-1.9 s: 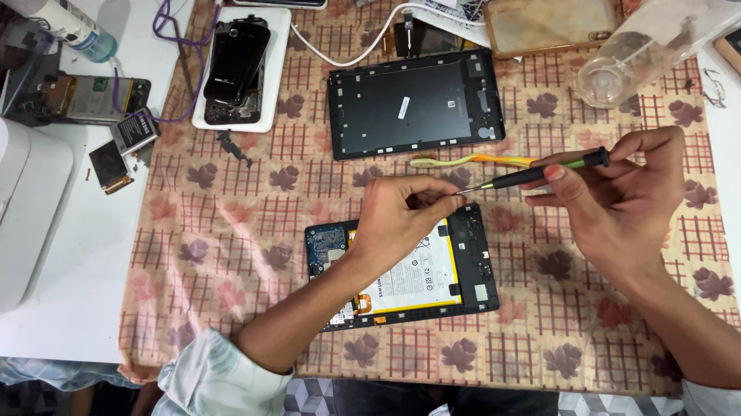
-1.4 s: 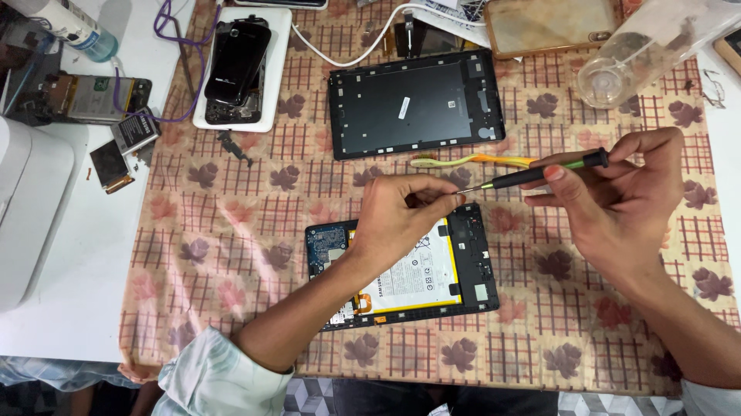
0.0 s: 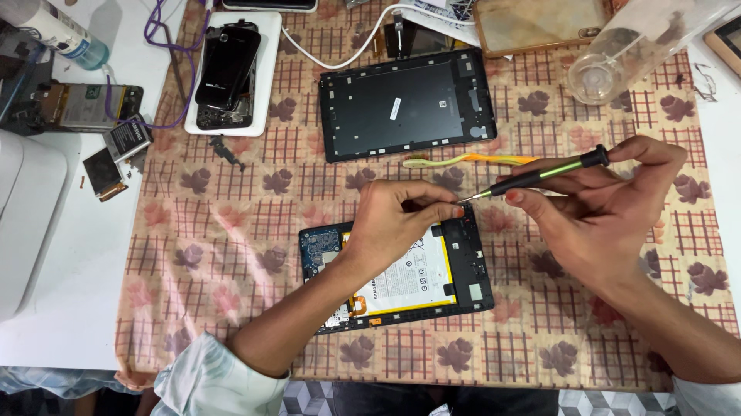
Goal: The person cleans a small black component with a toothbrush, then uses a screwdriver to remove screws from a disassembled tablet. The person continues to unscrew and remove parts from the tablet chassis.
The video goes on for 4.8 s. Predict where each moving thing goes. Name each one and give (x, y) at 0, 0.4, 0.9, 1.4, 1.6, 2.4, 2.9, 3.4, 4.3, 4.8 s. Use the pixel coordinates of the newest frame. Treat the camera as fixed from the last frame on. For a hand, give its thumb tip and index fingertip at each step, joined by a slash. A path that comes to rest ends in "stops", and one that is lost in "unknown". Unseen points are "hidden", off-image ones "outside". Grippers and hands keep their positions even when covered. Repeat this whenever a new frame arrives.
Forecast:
black and green screwdriver: (536, 177) (544, 175) (540, 197) (539, 204) (541, 205) (527, 201) (519, 207) (526, 212) (520, 213) (520, 214)
left hand: (455, 210)/(455, 201) (451, 205)/(453, 196) (447, 199)/(450, 192) (441, 195)/(448, 185) (439, 194)/(450, 180) (442, 200)/(451, 190) (443, 201)/(451, 192) (440, 203)/(449, 194) (440, 207)/(449, 198) (441, 208)/(450, 201)
right hand: (530, 190)/(604, 165) (538, 189)/(613, 163) (532, 210)/(595, 182) (539, 215)/(592, 183) (539, 217)/(593, 182) (527, 211)/(580, 184) (518, 218)/(564, 195) stops

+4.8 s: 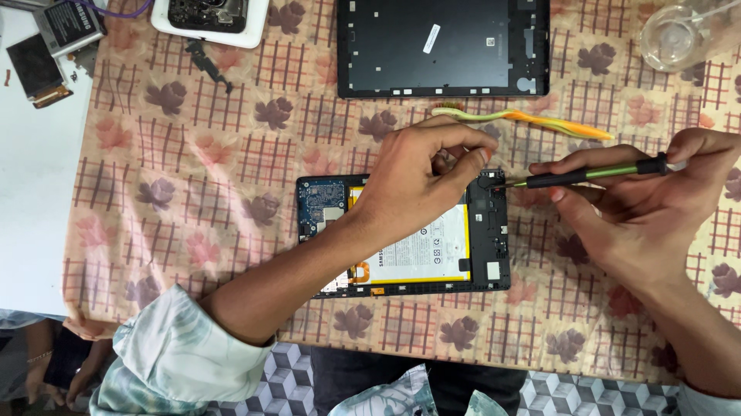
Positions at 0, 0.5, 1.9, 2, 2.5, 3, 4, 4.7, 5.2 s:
black and green screwdriver: (580, 176) (583, 176) (535, 171) (542, 165) (524, 156) (512, 145) (541, 159) (543, 162) (532, 165)
left hand: (480, 156)/(491, 148) (480, 156)/(491, 148) (486, 155)/(496, 141) (484, 153)/(494, 140) (476, 147)/(494, 137) (474, 142)/(485, 140) (478, 142)/(490, 134) (469, 121)/(487, 110) (474, 134)/(487, 114)
right hand: (569, 182)/(651, 162) (568, 180)/(641, 167) (515, 195)/(562, 152) (512, 194)/(556, 149) (514, 176)/(567, 123) (560, 189)/(539, 115) (513, 185)/(563, 139) (532, 176)/(587, 117) (501, 190)/(533, 165)

